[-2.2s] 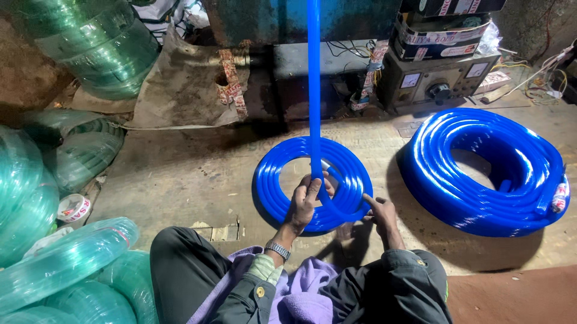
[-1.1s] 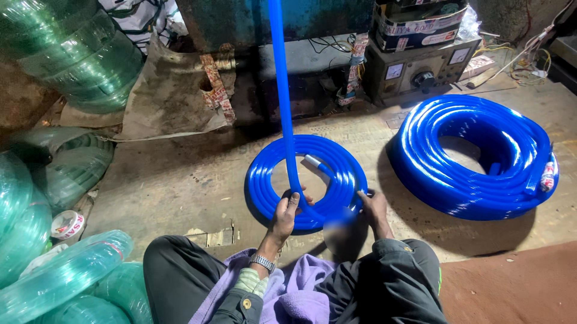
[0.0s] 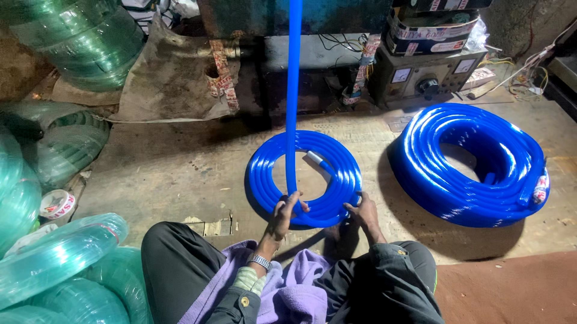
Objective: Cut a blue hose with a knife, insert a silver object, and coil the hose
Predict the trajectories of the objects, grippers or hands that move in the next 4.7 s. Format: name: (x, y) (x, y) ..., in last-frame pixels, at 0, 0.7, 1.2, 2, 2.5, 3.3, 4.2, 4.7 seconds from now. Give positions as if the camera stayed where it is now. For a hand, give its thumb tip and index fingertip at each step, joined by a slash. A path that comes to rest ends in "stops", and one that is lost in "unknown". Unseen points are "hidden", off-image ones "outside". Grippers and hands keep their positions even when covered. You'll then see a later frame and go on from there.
left hand: (298, 192)/(304, 194) (267, 164)/(264, 167) (255, 174)/(258, 174) (255, 176)/(259, 177) (257, 179)/(260, 183) (253, 184)/(247, 185) (249, 182)/(239, 177) (251, 182)/(243, 176)
right hand: (343, 205)/(356, 193) (339, 208)/(352, 194) (337, 211)/(353, 196) (337, 213)/(354, 199) (336, 214)/(353, 200) (305, 238)/(303, 228) (294, 236)/(288, 226) (298, 241)/(294, 229)

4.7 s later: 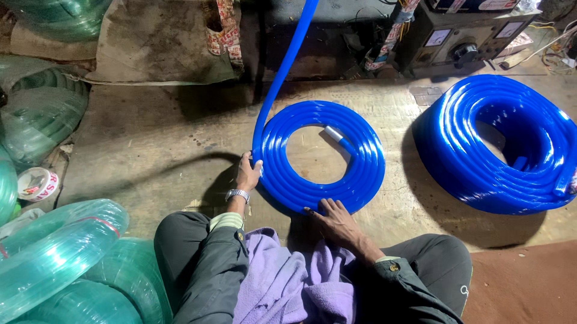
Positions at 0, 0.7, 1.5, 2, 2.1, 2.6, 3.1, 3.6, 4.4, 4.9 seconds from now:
blue hose with silver end fitting: (319, 118) (317, 118) (316, 118) (313, 117) (315, 118) (315, 120) (306, 117) (305, 119) (306, 117) (310, 118)
right hand: (317, 227)/(312, 214) (313, 222)/(311, 214) (314, 221)/(306, 210) (318, 208)/(311, 199) (320, 199)/(313, 189) (313, 76)/(317, 55) outside (364, 33)/(370, 21) (372, 54)/(384, 44) (362, 70)/(373, 62)

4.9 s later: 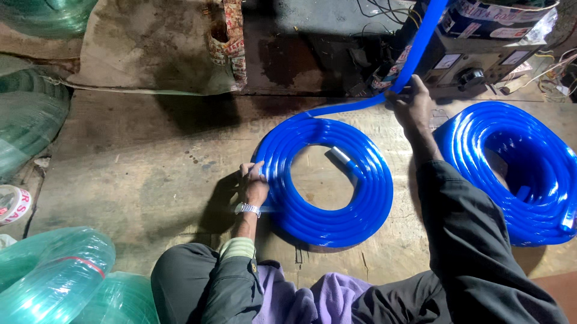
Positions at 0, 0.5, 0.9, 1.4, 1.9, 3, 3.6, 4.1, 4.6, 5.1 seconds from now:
blue hose with silver end fitting: (323, 136) (322, 134) (321, 135) (321, 135) (323, 136) (330, 135) (333, 135) (338, 135) (337, 134) (345, 136)
left hand: (261, 174)/(263, 162) (259, 176)/(262, 161) (260, 176)/(262, 162) (258, 175)/(261, 161) (256, 175)/(260, 161) (261, 175)/(261, 161) (262, 175)/(262, 161) (261, 181)/(261, 168) (262, 186)/(260, 172) (285, 169)/(287, 157)
right hand: (384, 91)/(395, 83) (384, 102)/(396, 90) (395, 103)/(405, 93) (392, 110)/(403, 100) (392, 106)/(403, 96) (417, 115)/(429, 104) (401, 134)/(420, 129) (405, 149)/(421, 148) (400, 171)/(411, 170) (389, 180)/(401, 174)

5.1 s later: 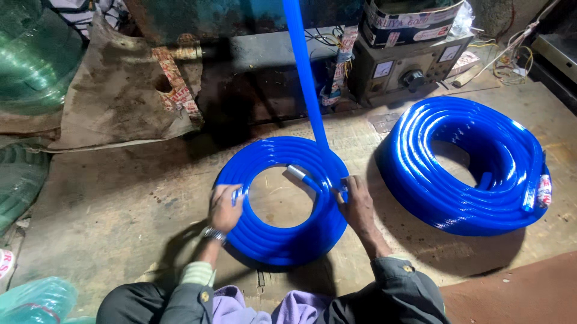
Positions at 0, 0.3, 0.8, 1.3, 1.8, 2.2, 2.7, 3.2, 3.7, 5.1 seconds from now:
blue hose with silver end fitting: (282, 156) (283, 157) (287, 163) (288, 165) (290, 171) (294, 174) (289, 169) (281, 167) stops
left hand: (240, 196)/(241, 184) (302, 160)/(296, 146) (306, 125)/(303, 119) (288, 179)/(298, 170) (303, 202)/(314, 195) (303, 217)/(315, 211) (304, 226)/(311, 217) (292, 230)/(302, 221) (286, 229)/(295, 222) (222, 204)/(235, 197)
right hand: (332, 190)/(341, 182) (331, 197)/(338, 188) (332, 203)/(337, 193) (344, 208)/(351, 193) (362, 204)/(360, 193) (358, 197)/(371, 186) (358, 202)/(368, 191) (342, 217)/(352, 203) (338, 242)/(337, 225) (337, 249)/(336, 234)

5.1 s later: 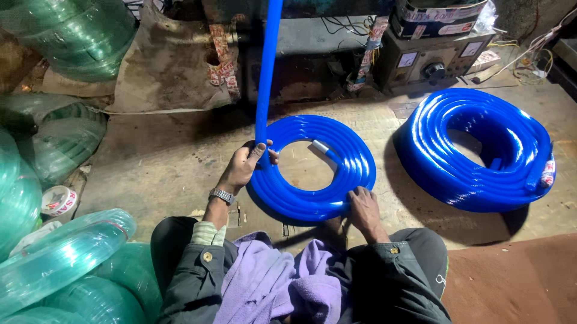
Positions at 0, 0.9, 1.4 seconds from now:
left hand: (267, 143)/(275, 143) (249, 153)/(258, 154) (252, 150)/(259, 152)

